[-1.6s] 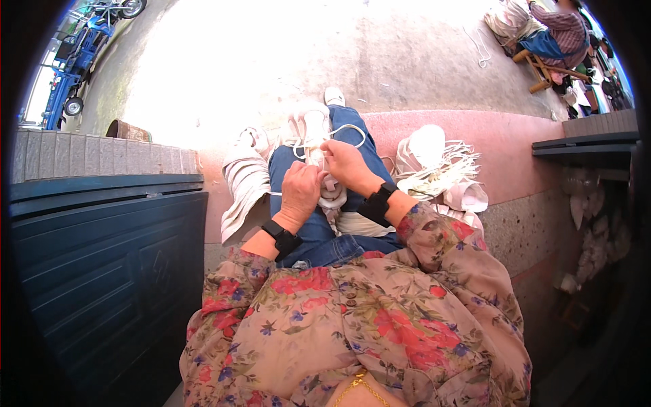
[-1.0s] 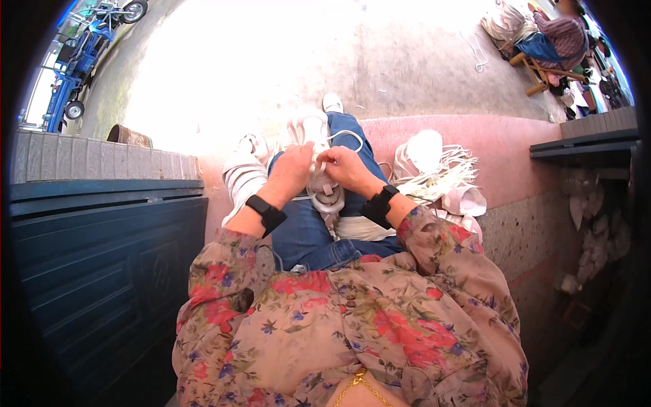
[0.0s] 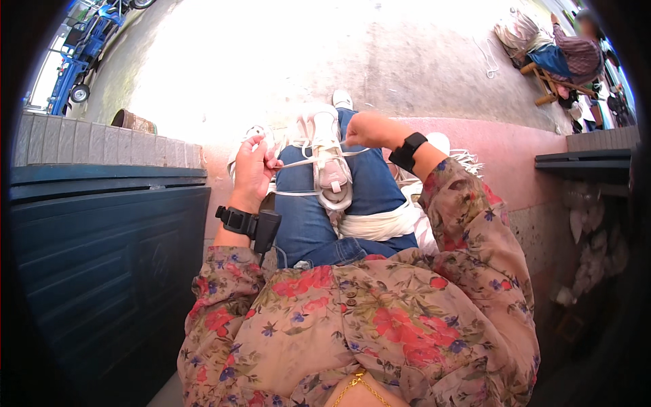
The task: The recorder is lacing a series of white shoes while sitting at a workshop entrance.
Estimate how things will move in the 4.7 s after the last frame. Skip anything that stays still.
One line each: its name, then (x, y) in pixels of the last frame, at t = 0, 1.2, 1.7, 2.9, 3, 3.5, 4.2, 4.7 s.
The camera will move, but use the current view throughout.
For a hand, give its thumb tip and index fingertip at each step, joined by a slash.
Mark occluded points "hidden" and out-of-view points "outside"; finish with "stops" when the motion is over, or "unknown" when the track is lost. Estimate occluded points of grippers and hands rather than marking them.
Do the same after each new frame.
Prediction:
white shoelace: (324, 156) (331, 155) (338, 153) (330, 157) stops
left hand: (264, 143)/(263, 136) (324, 150)/(319, 140) (308, 140)/(311, 137) (213, 129)/(221, 130) (278, 158)/(284, 156) (307, 169)/(306, 170) (315, 169)/(315, 167) (319, 174)/(313, 170)
right hand: (347, 151)/(355, 150) (348, 167)/(351, 170) (508, 173)/(506, 169) (433, 157)/(429, 144) (379, 171)/(374, 162) (357, 158)/(356, 158) (351, 162)/(354, 160) (356, 164)/(357, 161)

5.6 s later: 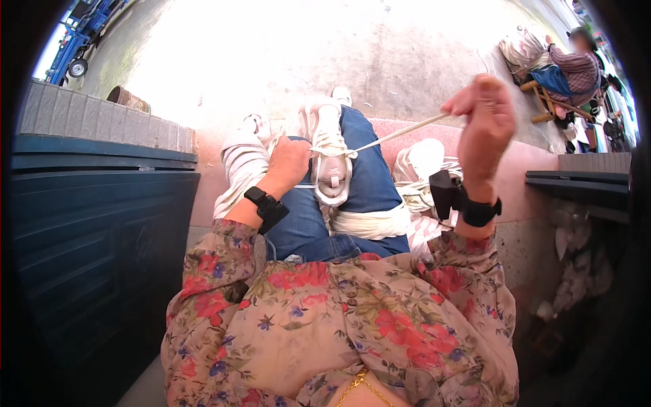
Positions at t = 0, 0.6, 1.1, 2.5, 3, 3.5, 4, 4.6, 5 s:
left hand: (308, 152)/(307, 153) (313, 153)/(309, 157) (302, 147)/(302, 145) (292, 152)/(295, 158) (306, 173)/(305, 179) (309, 163)/(307, 166) (316, 163)/(315, 164) (319, 169)/(314, 167) (321, 171)/(321, 167)
right hand: (471, 84)/(455, 85) (323, 159)/(319, 158) (430, 110)/(414, 114) (360, 166)/(361, 170) (350, 168)/(350, 166) (355, 167)/(354, 165) stops

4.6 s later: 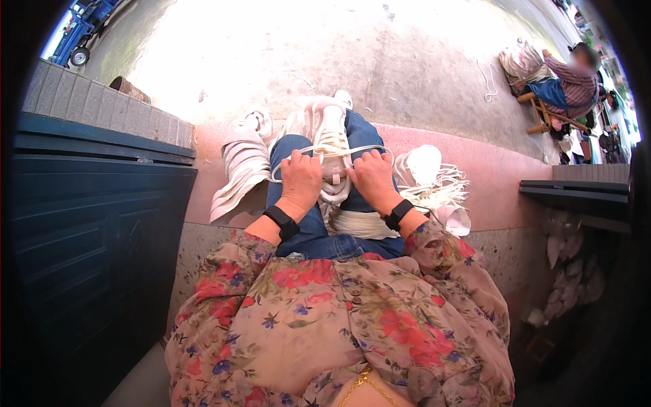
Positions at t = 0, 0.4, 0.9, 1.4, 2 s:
left hand: (320, 168)/(315, 166) (322, 170)/(322, 166) (351, 176)/(349, 173) (341, 161)/(338, 161) (325, 118)/(320, 115)
right hand: (352, 169)/(360, 170) (354, 168)/(358, 168) (355, 165)/(354, 158) (357, 169)/(359, 164) (360, 220)/(363, 219)

